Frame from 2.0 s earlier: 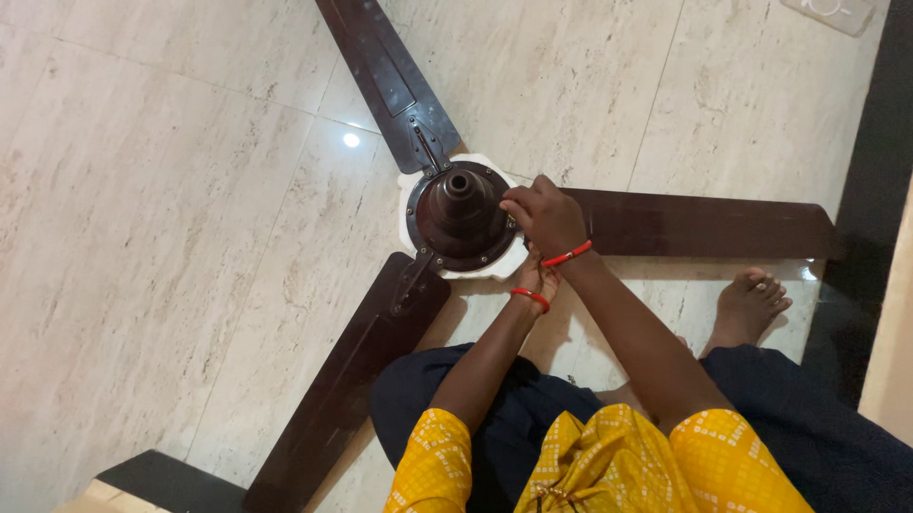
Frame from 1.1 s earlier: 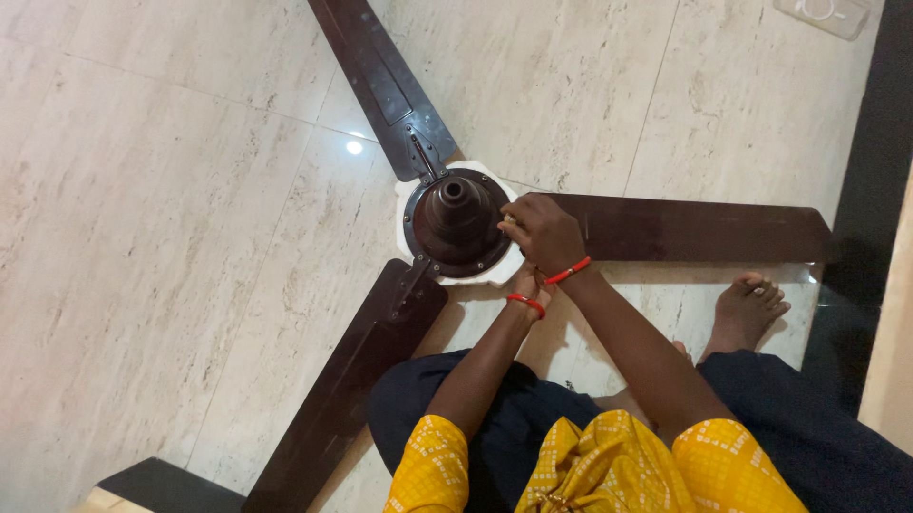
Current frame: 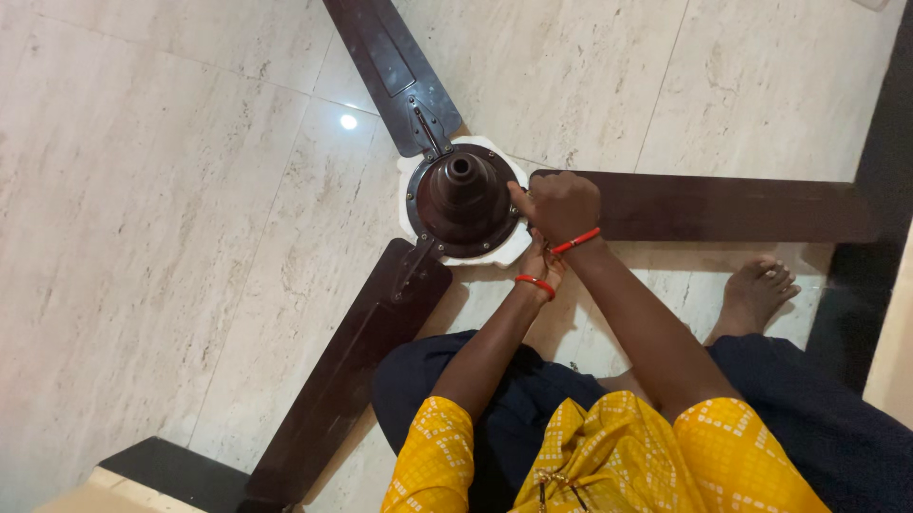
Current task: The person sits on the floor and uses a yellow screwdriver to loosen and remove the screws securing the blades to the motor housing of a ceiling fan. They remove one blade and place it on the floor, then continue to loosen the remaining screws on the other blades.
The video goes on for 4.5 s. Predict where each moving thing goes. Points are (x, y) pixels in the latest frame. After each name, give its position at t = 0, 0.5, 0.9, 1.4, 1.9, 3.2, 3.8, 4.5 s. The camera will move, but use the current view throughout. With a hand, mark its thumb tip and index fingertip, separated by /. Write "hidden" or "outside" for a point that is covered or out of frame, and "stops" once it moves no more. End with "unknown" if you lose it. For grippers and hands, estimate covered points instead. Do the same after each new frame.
yellow screwdriver: (518, 200) (511, 202) (514, 220) (514, 198) (518, 203) (667, 309) (665, 329) (589, 398)
left hand: (534, 226)/(549, 225) (537, 225)/(552, 224) (540, 233)/(549, 228) (538, 228)/(552, 223) (530, 230)/(546, 224) (530, 229)/(545, 230) (522, 278)/(525, 264) (575, 343)/(565, 337)
right hand: (510, 186)/(541, 201) (499, 203)/(504, 188) (500, 232)/(498, 214) (503, 201)/(522, 204) (513, 208)/(501, 190) (668, 320)/(684, 301) (683, 324)/(684, 311) (610, 405)/(591, 375)

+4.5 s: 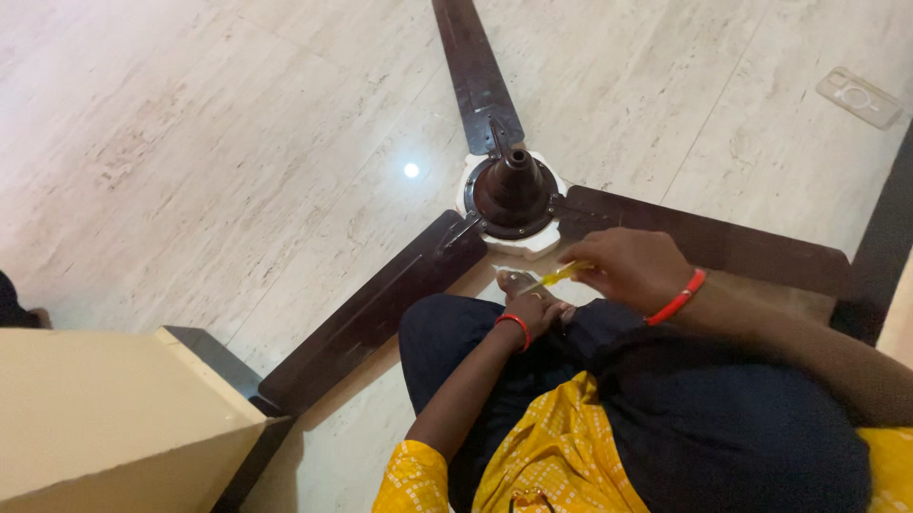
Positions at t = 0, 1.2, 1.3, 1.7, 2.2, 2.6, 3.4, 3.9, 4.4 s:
yellow screwdriver: (558, 275) (629, 278) (590, 262) (593, 238) (624, 253) (599, 233) (608, 226) (608, 229) (611, 198)
left hand: (566, 313)/(560, 314) (563, 297)/(547, 305) (579, 296)/(561, 304) (574, 291)/(567, 285) (551, 243)/(551, 249) (477, 178)/(454, 168) (515, 228)/(468, 176) (517, 229)/(467, 179) (508, 241)/(473, 182)
right hand: (571, 279)/(563, 260) (643, 279)/(638, 262) (605, 267)/(604, 251) (609, 235)/(607, 234) (616, 220)/(616, 223) (591, 229)/(593, 221) (603, 226)/(593, 205) (611, 235)/(604, 192) (585, 207)/(606, 167)

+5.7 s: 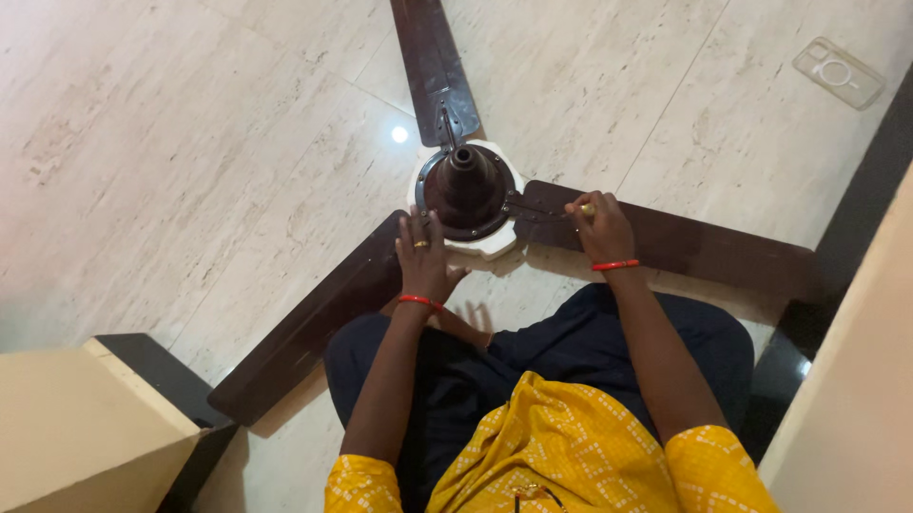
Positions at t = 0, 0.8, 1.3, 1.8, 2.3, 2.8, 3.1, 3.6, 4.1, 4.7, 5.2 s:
yellow screwdriver: (586, 212) (525, 230) (528, 222) (510, 209) (503, 207) (504, 213) (504, 206) (503, 207) (496, 198) (502, 197) (501, 205)
left hand: (466, 272)/(432, 217) (507, 318)/(502, 278) (505, 301)/(496, 260) (505, 297)/(495, 261) (497, 256)/(485, 225) (507, 224)/(513, 209) (512, 212)/(507, 200) (518, 211)/(496, 205) (503, 205)/(501, 186) (502, 204)/(504, 173) (516, 207)/(506, 194)
right hand: (569, 207)/(580, 206) (536, 242)/(539, 232) (541, 230)/(545, 222) (519, 210)/(521, 206) (514, 216)/(510, 204) (509, 222)/(495, 201) (539, 268)/(540, 224) (524, 283)/(520, 265) (517, 292)/(514, 280) (514, 290)/(514, 279) (515, 281)/(517, 274)

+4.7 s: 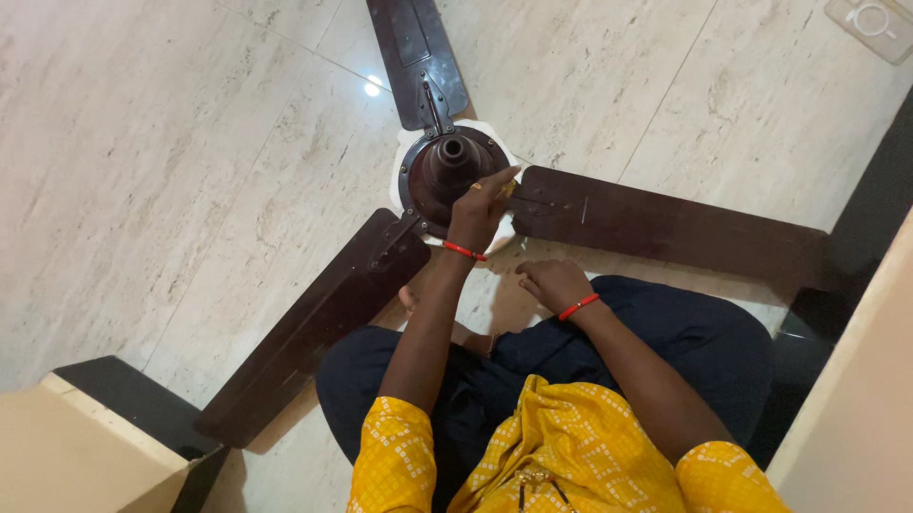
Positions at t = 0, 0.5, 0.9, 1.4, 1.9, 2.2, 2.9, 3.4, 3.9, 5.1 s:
yellow screwdriver: (508, 190) (508, 199) (499, 195) (492, 201) (485, 214) (484, 212) (513, 221) (543, 191) (540, 187) (503, 164)
left hand: (507, 197)/(509, 163) (524, 201)/(512, 188) (512, 194)/(498, 190) (499, 188)/(472, 197) (486, 230)/(474, 225) (475, 226)/(471, 224) (521, 265)/(514, 278) (430, 225)/(423, 235) (431, 223)/(425, 231) (432, 223)/(428, 225)
right hand: (521, 283)/(520, 271) (522, 275)/(523, 265) (520, 274)/(523, 266) (523, 268)/(523, 262) (521, 267)/(523, 262) (520, 271)/(522, 266) (529, 243)/(511, 243) (548, 193)/(557, 188) (545, 191)/(553, 182) (492, 165)/(502, 143)

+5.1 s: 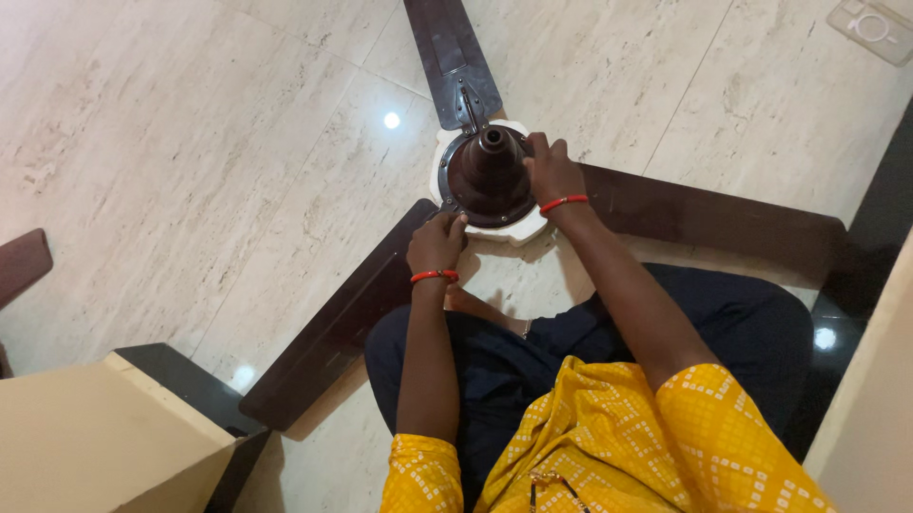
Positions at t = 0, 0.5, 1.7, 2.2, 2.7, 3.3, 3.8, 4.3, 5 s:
yellow screwdriver: (534, 161) (538, 168) (551, 173) (546, 179) stops
left hand: (465, 215)/(460, 219) (465, 214)/(461, 214) (474, 217)/(468, 212) (487, 230)/(467, 207) (488, 241)/(442, 196) (492, 235)/(444, 198) stops
right hand: (523, 161)/(533, 141) (530, 179)/(531, 153) (559, 177)/(562, 158) (557, 182)/(554, 168) (554, 186)/(560, 172) (549, 182)/(551, 166) (542, 188)/(544, 170) (549, 185)/(544, 169) (550, 184)/(550, 174)

